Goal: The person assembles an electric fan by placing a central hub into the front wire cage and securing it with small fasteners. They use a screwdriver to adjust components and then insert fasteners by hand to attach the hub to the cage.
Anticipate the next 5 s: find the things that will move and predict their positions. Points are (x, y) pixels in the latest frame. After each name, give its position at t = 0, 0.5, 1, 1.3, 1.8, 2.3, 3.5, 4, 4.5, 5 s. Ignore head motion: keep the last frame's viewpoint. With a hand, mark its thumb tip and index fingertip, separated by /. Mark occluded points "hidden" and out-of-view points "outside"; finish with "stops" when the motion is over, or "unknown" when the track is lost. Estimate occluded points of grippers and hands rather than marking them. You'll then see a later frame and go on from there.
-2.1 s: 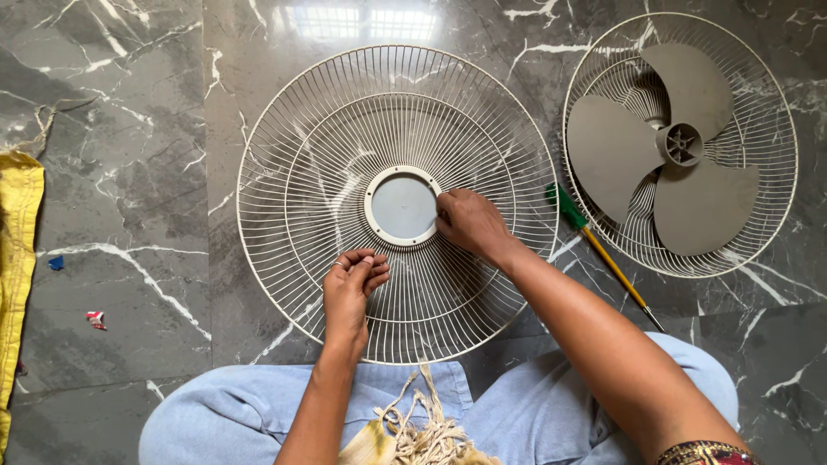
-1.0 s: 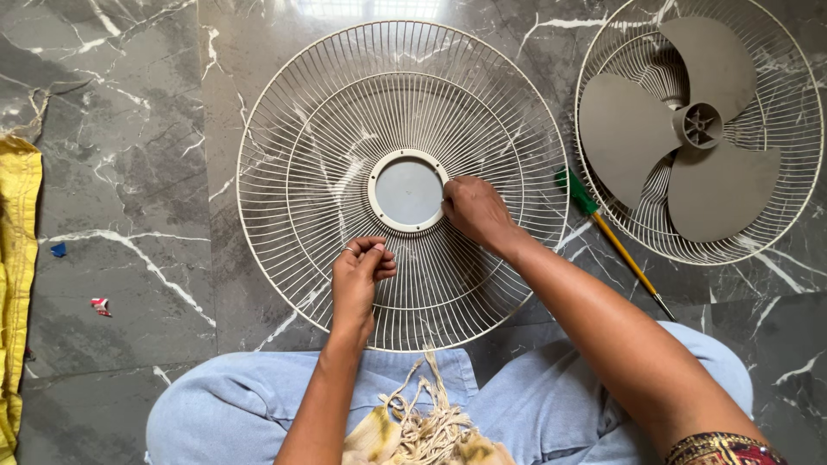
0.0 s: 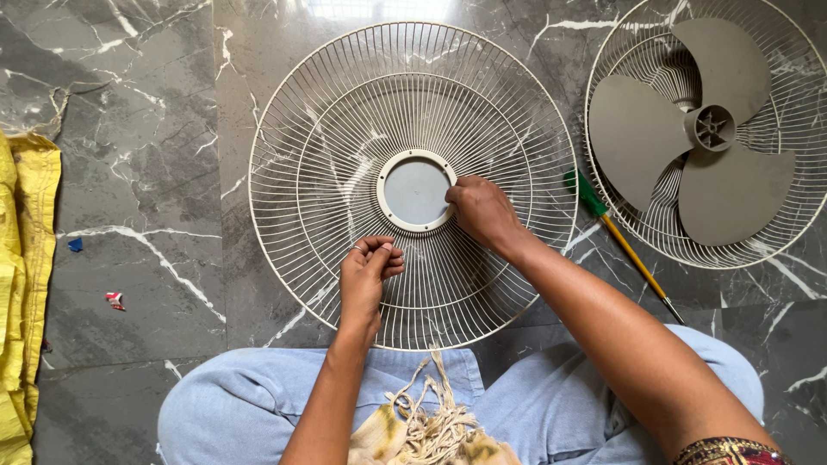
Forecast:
right hand: (455, 196)/(449, 198) (458, 190)/(448, 194) (458, 201)/(455, 202) (456, 199)/(456, 200) (470, 190)/(467, 184) (462, 190)/(457, 187) (453, 193)/(455, 195) (453, 189)/(451, 196) (454, 195)/(459, 194) (459, 192)/(464, 195)

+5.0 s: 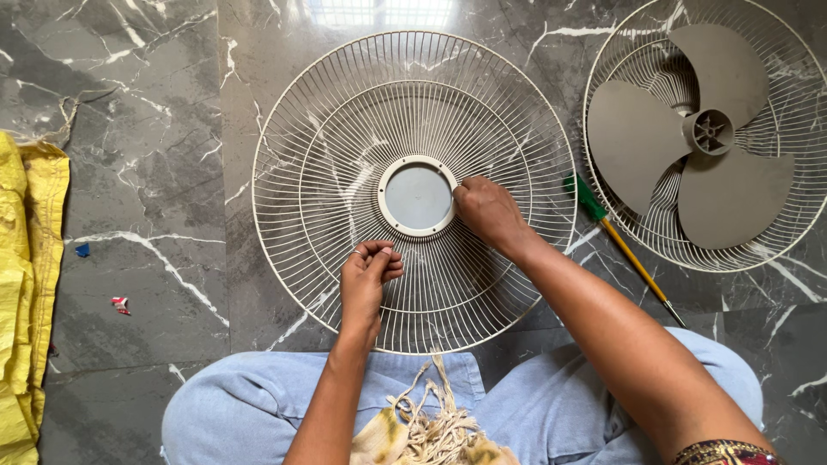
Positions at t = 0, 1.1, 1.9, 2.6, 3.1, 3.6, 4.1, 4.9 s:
left hand: (386, 249)/(392, 246) (384, 248)/(390, 244) (383, 245)/(389, 241) (382, 246)/(389, 242) (385, 244)/(390, 241) (381, 246)/(386, 244) (405, 319)/(410, 314) (380, 274)/(384, 261)
right hand: (461, 198)/(467, 200) (457, 197)/(464, 202) (452, 198)/(459, 199) (457, 197)/(453, 195) (477, 139)/(472, 128) unknown

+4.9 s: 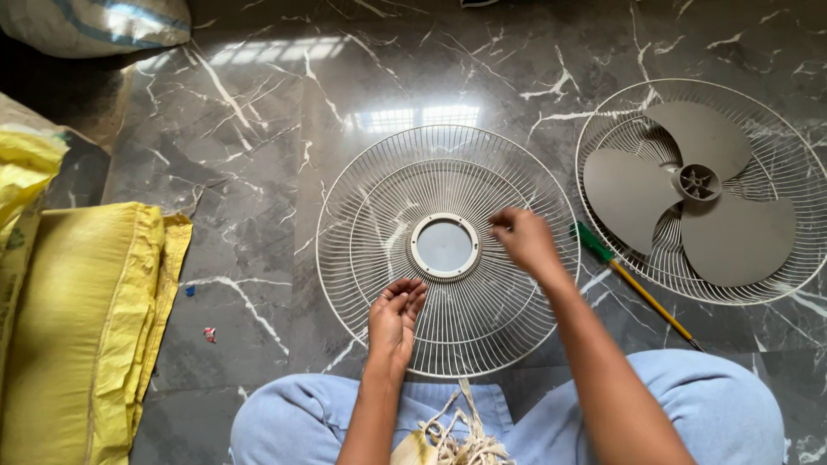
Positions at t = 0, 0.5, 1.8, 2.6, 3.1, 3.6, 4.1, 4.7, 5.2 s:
left hand: (404, 293)/(407, 282) (396, 279)/(401, 280) stops
right hand: (490, 225)/(489, 215) (476, 239)/(470, 229) (470, 236)/(467, 234) (466, 235)/(472, 233) (466, 239)/(469, 237) (467, 239)/(464, 237) (467, 240)/(468, 236) (468, 239)/(468, 236) (454, 228)/(459, 230)

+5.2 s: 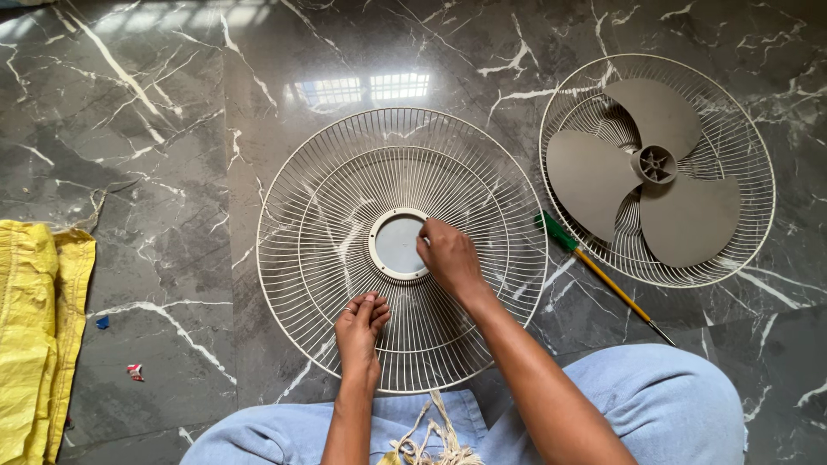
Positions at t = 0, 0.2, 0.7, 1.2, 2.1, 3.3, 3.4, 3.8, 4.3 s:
small metal screw: hidden hidden hidden (454, 232) (442, 244) hidden hidden (447, 239) (442, 243)
right hand: (424, 239)/(429, 240) (417, 242)/(423, 241) (422, 237)/(427, 234) (454, 235)/(456, 231) (444, 248)/(445, 242) (440, 247)/(450, 248) (439, 247)/(449, 247) (453, 239)/(446, 234) (442, 250)/(444, 245)

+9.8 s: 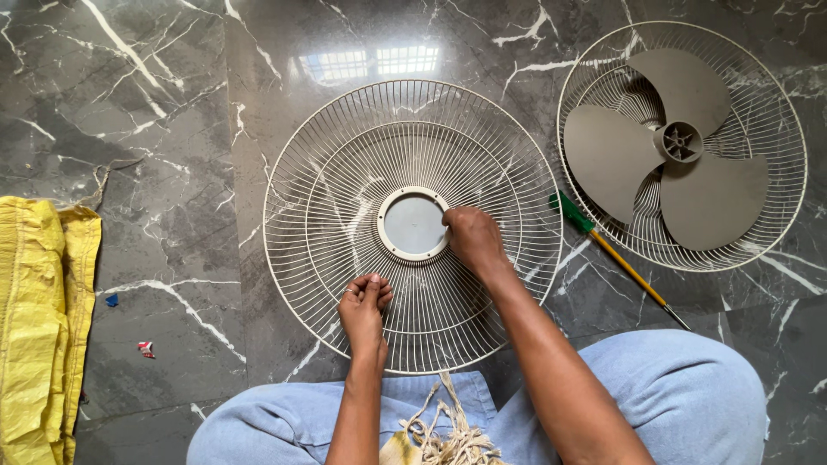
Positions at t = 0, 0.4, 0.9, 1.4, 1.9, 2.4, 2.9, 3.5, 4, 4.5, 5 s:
right hand: (451, 225)/(447, 225) (452, 226)/(446, 224) (451, 229)/(445, 225) (454, 222)/(451, 228) (451, 229)/(458, 237) (456, 228)/(457, 234) (455, 226)/(461, 235) (453, 228)/(459, 238) (454, 227)/(456, 232) (446, 229)/(459, 233) (454, 230)/(458, 239)

